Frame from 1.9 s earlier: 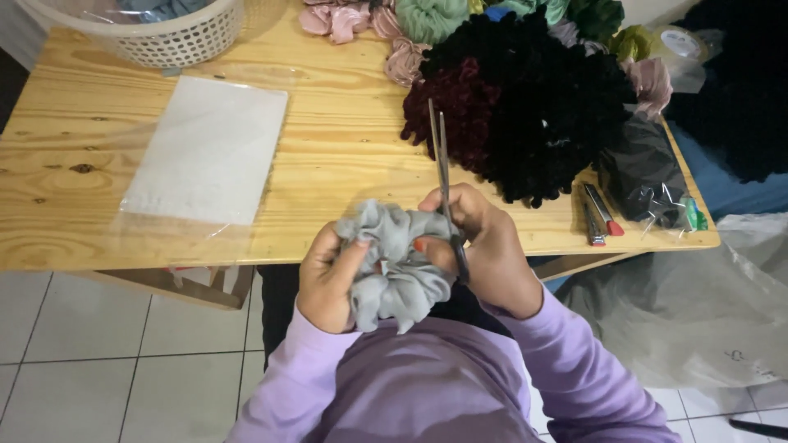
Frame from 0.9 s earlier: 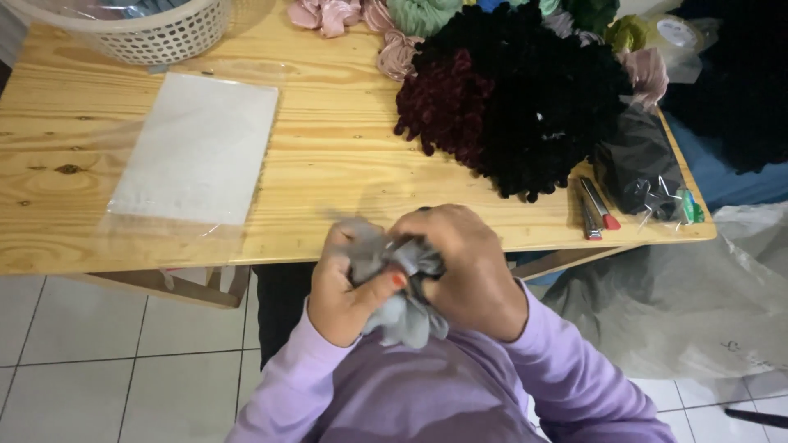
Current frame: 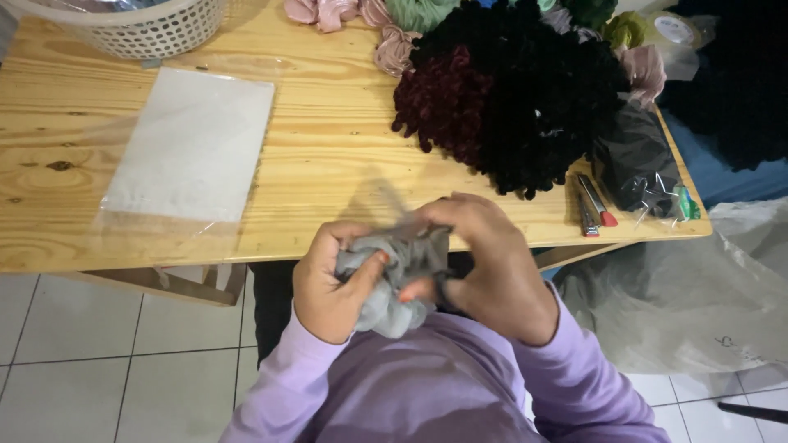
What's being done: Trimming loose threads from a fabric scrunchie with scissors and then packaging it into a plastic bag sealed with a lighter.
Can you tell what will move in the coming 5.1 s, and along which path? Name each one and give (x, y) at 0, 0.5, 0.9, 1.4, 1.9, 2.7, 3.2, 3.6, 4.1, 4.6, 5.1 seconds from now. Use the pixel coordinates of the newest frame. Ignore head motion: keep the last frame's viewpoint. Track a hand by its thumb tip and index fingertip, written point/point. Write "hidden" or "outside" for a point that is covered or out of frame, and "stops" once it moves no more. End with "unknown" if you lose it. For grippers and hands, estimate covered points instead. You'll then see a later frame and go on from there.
light grey fabric scrunchie: (394, 281) (399, 265) (395, 265) (367, 255) (339, 243) (360, 222) (375, 230) (365, 183) (364, 189) stops
black-handled scissors: (416, 244) (460, 197) (463, 195) (441, 213) (476, 203) (470, 186) (469, 187) (464, 173) (457, 179) (444, 198) (436, 202)
left hand: (383, 255)/(367, 232) (370, 246)/(371, 234) (354, 238)/(363, 236) (328, 230)/(330, 231) (288, 200)/(304, 202) (319, 220)/(314, 210) (337, 220)/(337, 214) (330, 165)/(330, 172) (330, 172)/(329, 170) stops
right hand: (389, 302)/(411, 216) (419, 231)/(438, 194) (420, 234)/(442, 194) (424, 278)/(427, 199) (485, 233)/(473, 190) (494, 209)/(490, 183) (491, 208)/(483, 183) (480, 195)/(486, 176) (477, 205)/(485, 187) (447, 224)/(458, 211) (440, 223)/(458, 214)

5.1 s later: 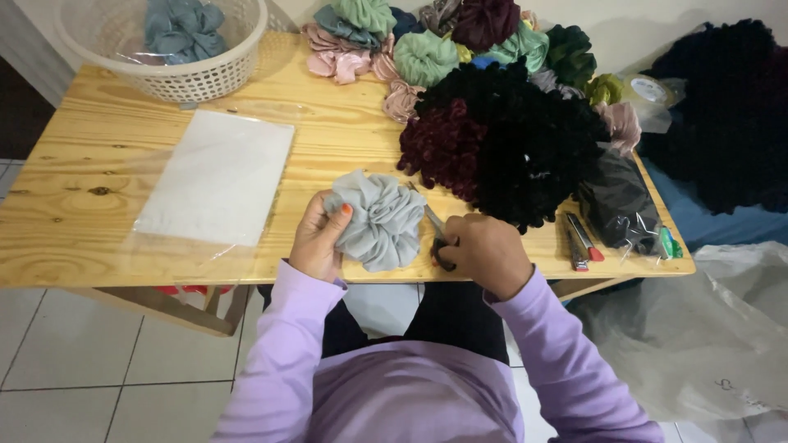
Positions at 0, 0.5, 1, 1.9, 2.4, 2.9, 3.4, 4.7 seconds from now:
light grey fabric scrunchie: (377, 220) (380, 221) (378, 261) (374, 262) (372, 263) (370, 262) (369, 262) (366, 312)
clear plastic bag: hidden hidden hidden (186, 208) (186, 208) (189, 211) (201, 210) (353, 217)
left hand: (349, 204)/(347, 200) (355, 205)/(351, 200) (368, 257)/(349, 219) (174, 252)/(138, 272) (183, 263)/(169, 265) (158, 195)/(115, 180) (148, 184)/(141, 172) (349, 231)/(336, 239)
right hand: (441, 254)/(458, 246) (438, 242)/(444, 235) (384, 249)/(390, 220) (376, 251)/(383, 226) (372, 252)/(380, 228) (373, 252)/(379, 227) (370, 253)/(377, 226) (366, 305)/(358, 267)

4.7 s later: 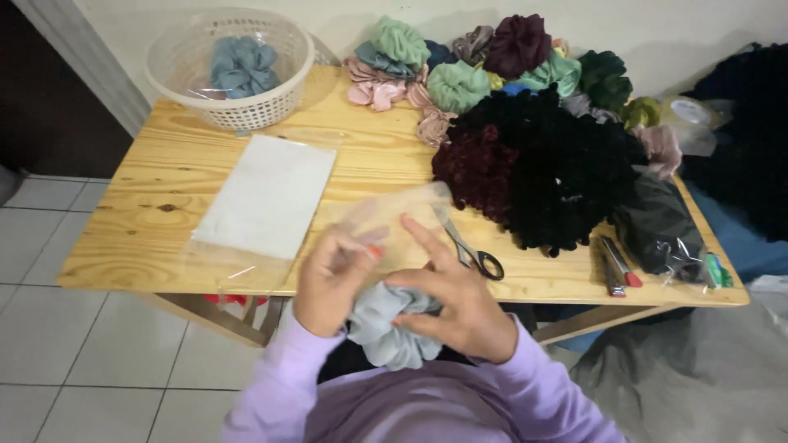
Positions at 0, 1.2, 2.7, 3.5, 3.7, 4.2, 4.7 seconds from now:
light grey fabric scrunchie: (394, 324) (412, 357) (434, 329) (441, 344) (439, 368) (455, 350) (453, 344)
clear plastic bag: (384, 234) (379, 258) (422, 291) (421, 301) (437, 315) (417, 300) (423, 310)
left hand: (381, 247)/(368, 254) (346, 234)/(357, 227) (397, 298)/(430, 283) (418, 306)/(419, 285) (438, 333)/(452, 318) (397, 274)/(386, 269) (399, 283)/(407, 254)
right hand: (394, 317)/(388, 280) (411, 343)/(389, 318) (459, 310)/(438, 301) (446, 337)/(431, 333) (446, 361)/(434, 357) (472, 346)/(445, 339) (466, 325)/(443, 323)

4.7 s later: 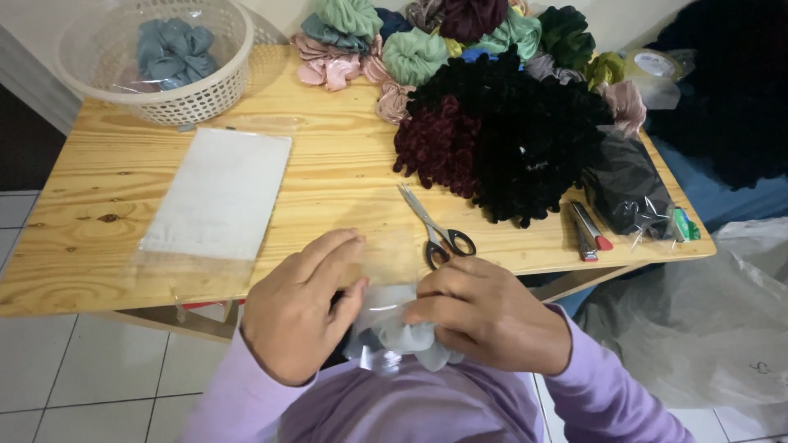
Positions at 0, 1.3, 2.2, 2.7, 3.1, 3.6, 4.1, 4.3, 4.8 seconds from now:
light grey fabric scrunchie: (416, 336) (416, 340) (412, 345) (408, 335) (440, 355) (422, 287) (426, 286) (429, 280) (426, 267)
clear plastic bag: (385, 302) (388, 300) (397, 306) (383, 271) (383, 250) (381, 244) (372, 232) (379, 233) (398, 218)
left hand: (357, 277)/(362, 245) (358, 279)/(349, 296) (373, 307)/(384, 309) (342, 279)/(363, 263) (342, 273)/(365, 237) (361, 294)/(385, 227) (357, 292)/(403, 240) (378, 282)/(425, 254) (404, 290)/(446, 274)
right hand: (429, 314)/(404, 315) (427, 318)/(408, 322) (425, 328)/(406, 330) (428, 312)/(404, 317) (455, 332)/(445, 309) (439, 260)/(432, 239) (415, 297)/(417, 234) (428, 262)/(449, 223) (436, 222)/(467, 232)

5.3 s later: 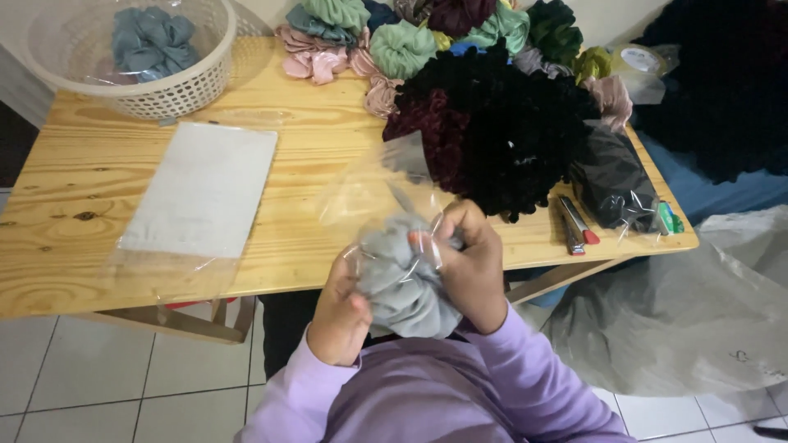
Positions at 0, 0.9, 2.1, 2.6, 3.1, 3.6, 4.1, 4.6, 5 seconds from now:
light grey fabric scrunchie: (409, 273) (395, 266) (394, 256) (401, 236) (404, 228) (408, 237) (397, 250) (397, 230) (393, 245)
clear plastic bag: (388, 215) (372, 221) (382, 239) (381, 224) (390, 220) (408, 240) (397, 250) (397, 234) (393, 249)
left hand: (356, 301)/(372, 242) (397, 282)/(368, 244) (439, 309)/(412, 322) (381, 289)/(370, 298) (421, 305)/(399, 287) (411, 277)/(395, 230) (398, 273)/(392, 227) (390, 266)/(374, 217) (397, 275)/(375, 222)
right hand: (415, 233)/(446, 242) (414, 263)/(417, 214) (411, 249)/(431, 219) (421, 269)/(416, 213) (411, 229)/(428, 204) (413, 221)/(397, 172) (421, 260)/(387, 224) (419, 274)/(413, 187) (423, 277)/(391, 225)

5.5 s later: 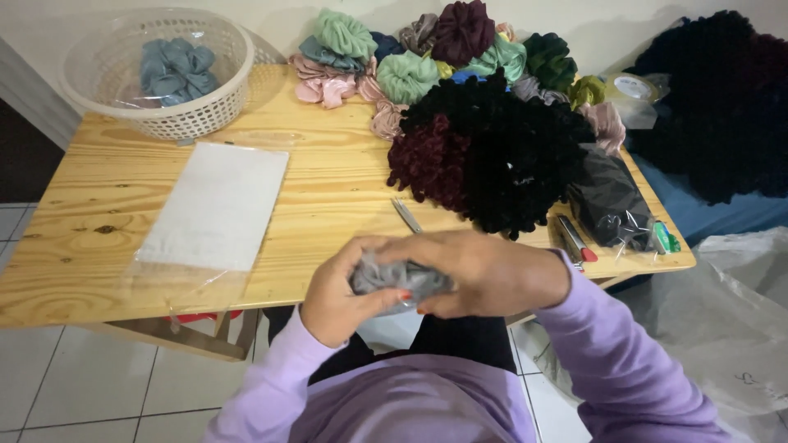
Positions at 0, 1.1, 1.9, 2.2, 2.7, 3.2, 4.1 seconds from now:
light grey fabric scrunchie: (394, 278) (392, 299) (400, 272) (397, 274) (393, 284) (382, 260) (386, 263)
clear plastic bag: (394, 281) (390, 292) (399, 261) (397, 263) (398, 261) (382, 238) (378, 233)
left hand: (412, 295)/(391, 241) (385, 269)/(388, 232) (391, 291)/(370, 214) (387, 285)/(377, 229) (382, 298)/(373, 248) (376, 281)/(357, 227) (360, 216)/(353, 214)
right hand: (424, 305)/(379, 262) (421, 292)/(385, 262) (418, 241)/(412, 225) (443, 260)/(423, 224) (451, 242)/(444, 232) (456, 234)/(457, 124) (398, 233)/(391, 203)

